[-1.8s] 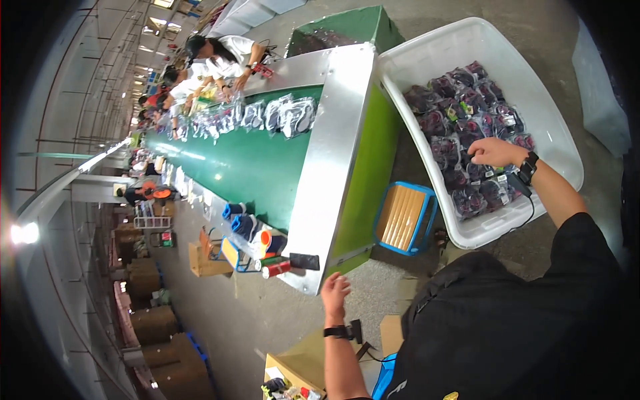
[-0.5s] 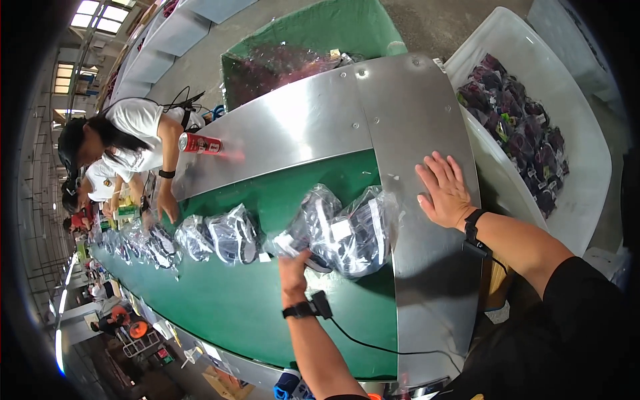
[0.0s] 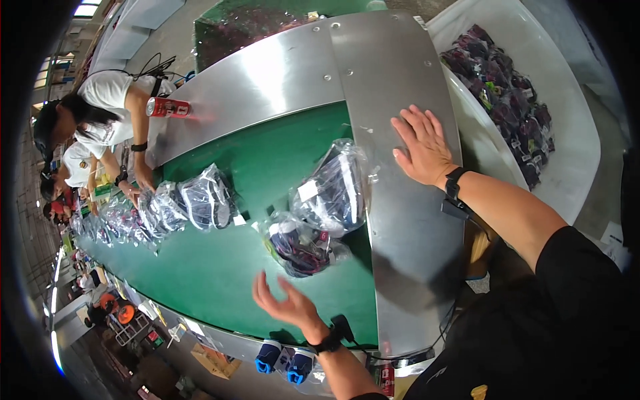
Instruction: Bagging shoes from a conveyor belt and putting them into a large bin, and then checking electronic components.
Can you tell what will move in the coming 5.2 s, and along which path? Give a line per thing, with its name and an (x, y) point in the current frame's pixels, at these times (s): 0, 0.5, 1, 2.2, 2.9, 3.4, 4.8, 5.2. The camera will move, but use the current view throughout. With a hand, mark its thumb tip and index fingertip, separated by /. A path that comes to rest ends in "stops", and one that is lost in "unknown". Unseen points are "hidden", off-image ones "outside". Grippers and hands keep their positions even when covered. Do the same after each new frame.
bagged pair of navy and pink shoes: (302, 245) (302, 245) (315, 251) (533, 232) (550, 230) (529, 169) hidden hidden
bagged pair of navy and pink shoes: (333, 190) (366, 205) (390, 228) (548, 192) (534, 160) stops
bagged pair of navy and pink shoes: hidden hidden hidden hidden hidden hidden (348, 210) (386, 224)
left hand: (284, 275)/(264, 268) (380, 245)/(359, 224) (303, 266)/(292, 253) (534, 252)/(523, 225) (559, 239)/(548, 214) (497, 261)/(488, 250) (339, 239)/(317, 225) (204, 222)/(187, 223)
right hand: (402, 150)/(398, 119) (397, 150)/(395, 121) (380, 180)/(383, 160) (569, 197)/(564, 191) (561, 209)/(550, 206) (548, 190)/(548, 179) (391, 158)/(385, 128) (393, 159)/(386, 131)

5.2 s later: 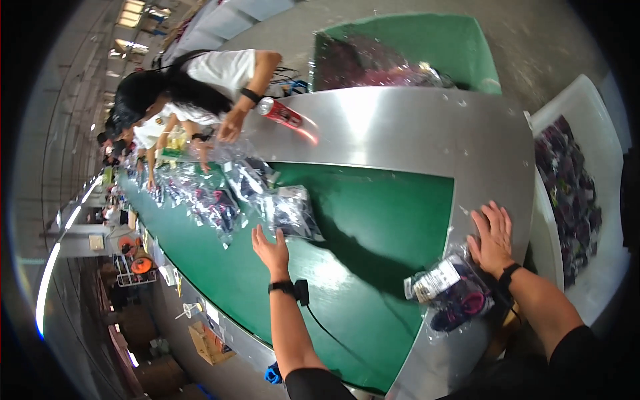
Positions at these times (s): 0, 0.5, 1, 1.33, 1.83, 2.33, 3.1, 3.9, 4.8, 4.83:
bagged pair of navy and pink shoes: (450, 292) (450, 292) (450, 292) (451, 298) (562, 316) (613, 273) hidden hidden hidden hidden
bagged pair of navy and pink shoes: (290, 212) (319, 242) (388, 325) (401, 324) (475, 385) (556, 359) (601, 317) hidden hidden hidden
left hand: (278, 234)/(260, 228) (324, 258)/(314, 253) (369, 342)/(356, 325) (389, 326)/(359, 314) (439, 389)/(421, 372) (513, 375)/(524, 365) (580, 342)/(577, 320) outside outside outside
right hand: (474, 239)/(477, 214) (476, 238)/(478, 211) (472, 233)/(475, 211) (448, 289)/(441, 255) (567, 318)/(560, 312) (613, 284)/(606, 281) (591, 308)/(585, 300) outside outside/(490, 399) outside/(490, 398)

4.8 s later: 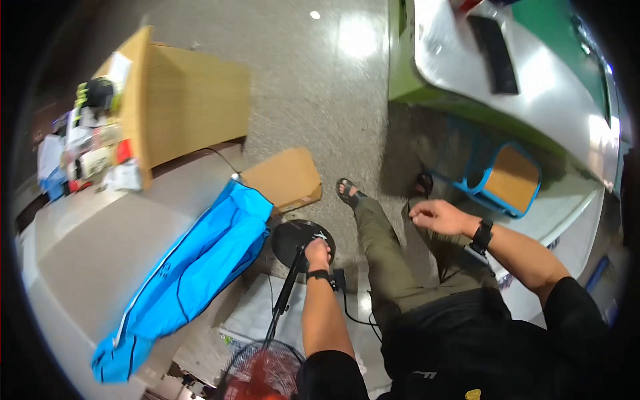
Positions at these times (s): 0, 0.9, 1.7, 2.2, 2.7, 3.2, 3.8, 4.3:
brown cardboard box with hinged lid: (283, 180) (295, 169) (291, 172) (294, 167) (300, 161) (322, 177) stops
black oblong electronic device: hidden hidden (300, 141) (311, 160) (329, 163) (313, 206) (420, 290) (504, 286)
small black plastic cap: hidden hidden hidden hidden (331, 176) (361, 242) (545, 351) (518, 391)
small black plastic cap: hidden hidden (292, 154) (295, 158) (325, 182) (320, 237) (396, 308) (481, 305)
left hand: (324, 244)/(326, 243) (280, 200)/(282, 194) (308, 163)/(294, 159) (304, 166)/(296, 156) (319, 176)/(325, 170) (308, 202)/(323, 201) (367, 312)/(437, 284) (490, 289)/(508, 285)
right hand: (417, 220)/(416, 219) (326, 189)/(325, 189) (313, 155)/(309, 148) (322, 163)/(319, 159) (334, 177)/(328, 173) (367, 227)/(343, 208) (535, 373)/(543, 340) (512, 398)/(525, 384)

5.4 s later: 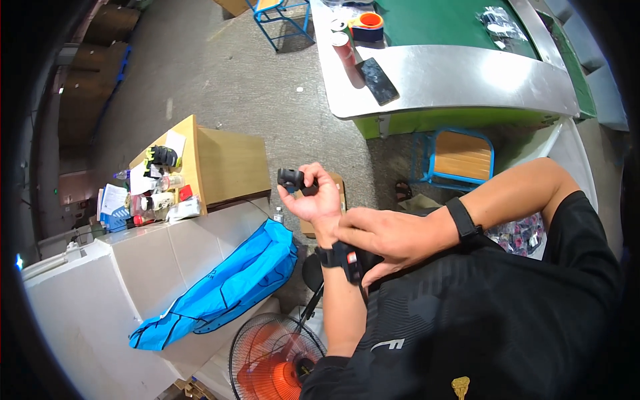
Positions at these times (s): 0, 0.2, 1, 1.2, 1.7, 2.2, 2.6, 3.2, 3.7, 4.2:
black oblong electronic device: (290, 179) (268, 170) (268, 175) (272, 172) (343, 149) (374, 107) (377, 113) (372, 134) (366, 144) (368, 121)
small black plastic cap: (343, 250) (318, 227) (317, 230) hidden hidden hidden hidden hidden hidden hidden
small black plastic cap: (310, 189) (288, 175) (288, 180) (294, 178) (356, 186) (366, 187) (371, 182) (405, 193) (404, 186) (404, 175)
left hand: (277, 185)/(290, 175) (254, 178)/(264, 164) (255, 182)/(264, 168) (258, 179)/(274, 165) (334, 168)/(353, 158) (373, 190)/(371, 154) (366, 178)/(367, 150) (414, 194)/(414, 180) (410, 187)/(412, 165) (431, 197)/(409, 151)
right hand: (371, 283)/(334, 239) (347, 275)/(307, 211) (347, 265)/(311, 224) (363, 267)/(322, 234) (350, 164)/(337, 152) (377, 99)/(365, 106) (377, 102)/(368, 111) (374, 119)/(361, 129) (365, 132)/(359, 145) (370, 111)/(364, 123)

